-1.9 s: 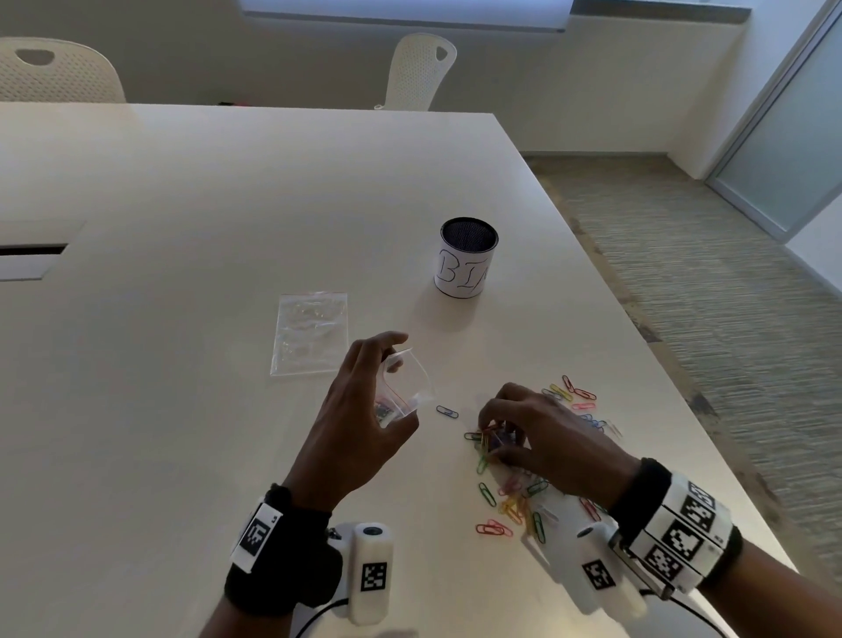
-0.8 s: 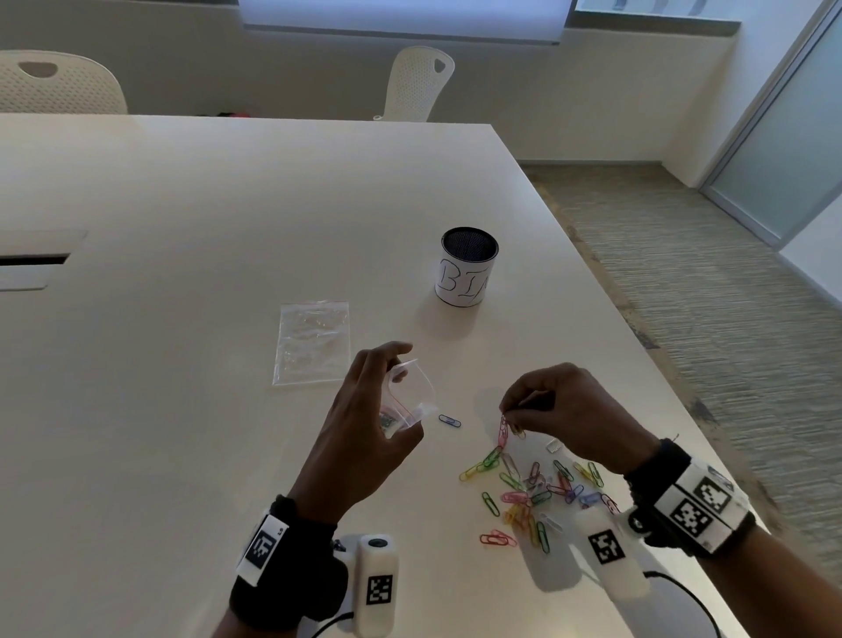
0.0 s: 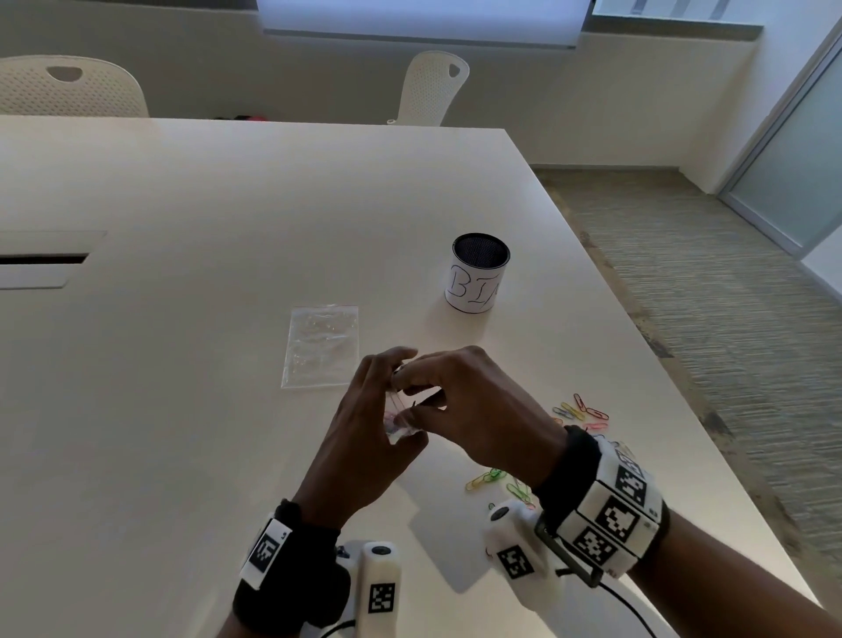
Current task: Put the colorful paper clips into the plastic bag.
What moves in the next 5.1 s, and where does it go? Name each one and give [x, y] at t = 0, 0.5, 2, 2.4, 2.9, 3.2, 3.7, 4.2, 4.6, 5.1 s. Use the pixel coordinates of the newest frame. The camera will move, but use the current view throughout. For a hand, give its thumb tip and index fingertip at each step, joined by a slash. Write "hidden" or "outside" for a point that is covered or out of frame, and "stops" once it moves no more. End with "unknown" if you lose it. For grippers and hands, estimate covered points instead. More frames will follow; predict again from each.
small clear zip bag: [397, 416] [416, 403] [418, 409] [418, 409] [420, 409] [413, 414] [420, 410] stops
colorful paper clips: [400, 414] [526, 516] [526, 516] [507, 436] [451, 390] [426, 408] [533, 517] [508, 510] [546, 539] [546, 539]
left hand: [420, 432]/[414, 359] [435, 429]/[420, 358] [435, 432]/[425, 363] [432, 434]/[423, 362] [440, 437]/[425, 363] stops
right hand: [403, 416]/[388, 387] [464, 386]/[458, 382] [497, 458]/[485, 454] [516, 435]/[505, 433] [453, 396]/[451, 381] [430, 401]/[418, 386] [487, 455]/[478, 427] [482, 536]/[469, 490] [499, 493]/[487, 494] [508, 440]/[503, 437]

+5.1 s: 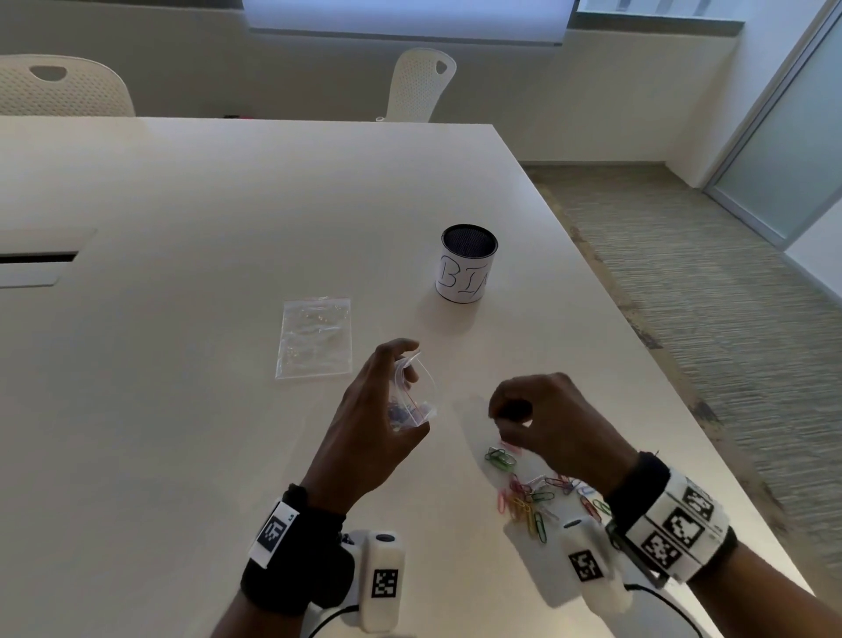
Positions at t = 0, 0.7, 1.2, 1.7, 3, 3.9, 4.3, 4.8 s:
colorful paper clips: [529, 495] [529, 495] [529, 495] [505, 477] [411, 382] [519, 460] [595, 435] [595, 435]
right hand: [499, 422]/[493, 419] [450, 369]/[440, 354] [521, 522]/[478, 447] [500, 471]/[487, 470] [424, 383]/[414, 367] [489, 487]/[485, 456] [498, 502]/[482, 462] [528, 516]/[489, 486]

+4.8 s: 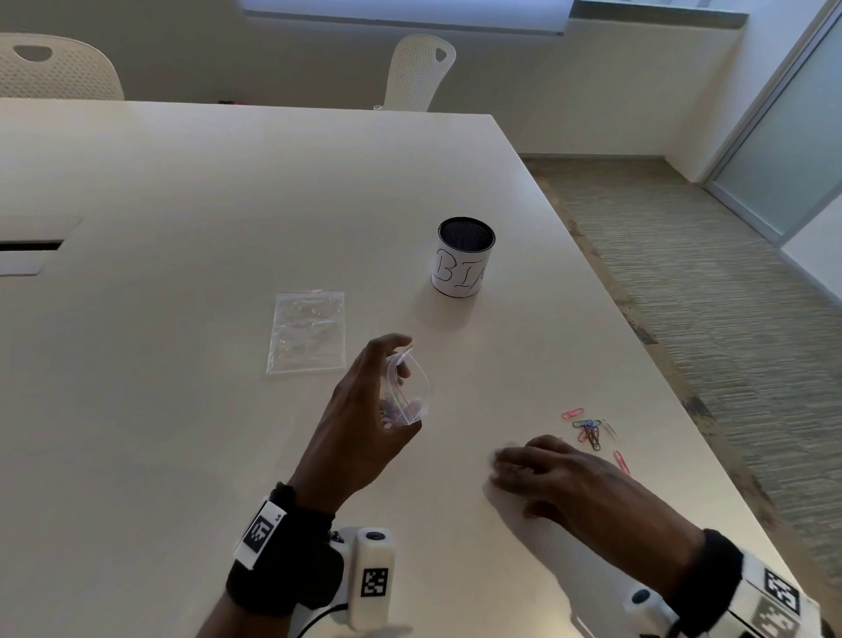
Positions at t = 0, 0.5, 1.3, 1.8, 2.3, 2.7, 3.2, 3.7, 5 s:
colorful paper clips: [589, 433] [589, 433] [441, 366] [403, 393] [578, 465] [578, 465] [533, 448] [516, 425] [544, 462]
right hand: [521, 513]/[483, 483] [510, 473]/[499, 477] [449, 362]/[451, 352] [416, 397]/[401, 377] [523, 378]/[519, 369] [586, 497]/[580, 397] [519, 456]/[521, 447] [522, 431]/[525, 435] [499, 454]/[487, 400]

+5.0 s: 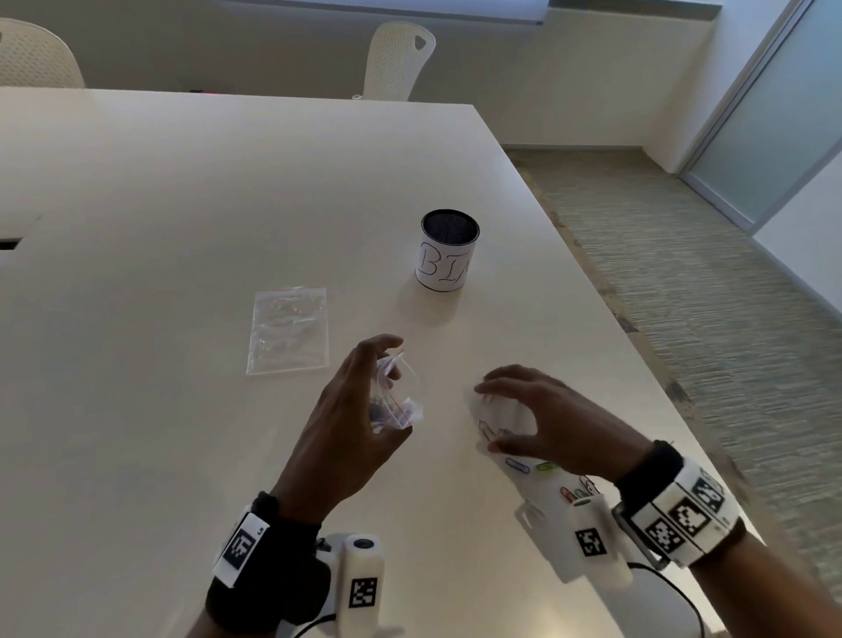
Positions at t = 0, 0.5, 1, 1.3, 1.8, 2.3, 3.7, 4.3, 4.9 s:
colorful paper clips: [546, 471] [546, 471] [546, 471] [517, 427] [417, 371] [559, 474] [511, 457] [498, 430] [418, 377]
right hand: [488, 450]/[475, 395] [514, 474]/[485, 434] [510, 442]/[505, 442] [517, 428]/[514, 430] [430, 381]/[430, 376] [582, 397]/[575, 386] [513, 473]/[486, 429] [506, 430]/[499, 435] [421, 380]/[420, 373]

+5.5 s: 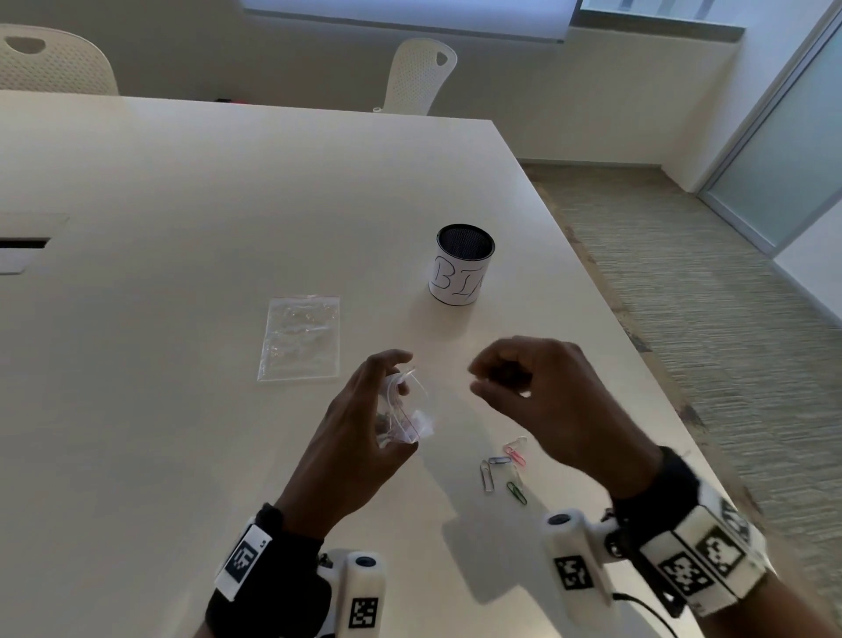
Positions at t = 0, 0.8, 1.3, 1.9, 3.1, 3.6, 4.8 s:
colorful paper clips: [505, 471] [500, 457] [482, 465] [497, 452] [500, 469] [496, 462] [403, 404]
right hand: [470, 389]/[471, 373] [482, 467]/[492, 430] [494, 453]/[487, 452] [502, 443]/[505, 445] [496, 495]/[483, 463] [500, 472]/[500, 456] [412, 403]/[407, 393]

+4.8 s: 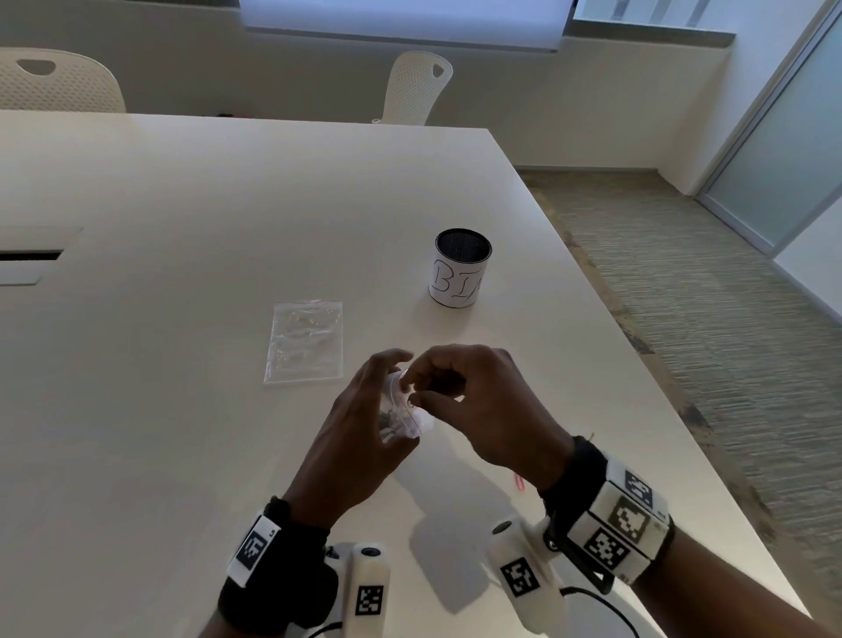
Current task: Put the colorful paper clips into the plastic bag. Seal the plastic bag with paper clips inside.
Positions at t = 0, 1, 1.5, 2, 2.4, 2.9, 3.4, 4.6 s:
small clear zip bag: [400, 408] [405, 405] [400, 405] [392, 400] [408, 408] [422, 417] [440, 389] [461, 447]
colorful paper clips: [405, 400] [399, 422] [407, 379] [390, 417] [409, 430] [423, 429] [440, 403] [462, 467]
left hand: [418, 429]/[412, 360] [424, 423]/[412, 358] [415, 426]/[409, 358] [427, 416]/[398, 346] [398, 381]/[399, 335] [402, 386]/[422, 367] [412, 373]/[412, 371] [447, 401]/[448, 393]
right hand: [414, 399]/[409, 389] [503, 462]/[495, 450] [415, 387]/[414, 375] [413, 419]/[406, 418] [447, 390]/[447, 388] [448, 390]/[441, 386] [485, 371]/[482, 368] [463, 398]/[464, 393]

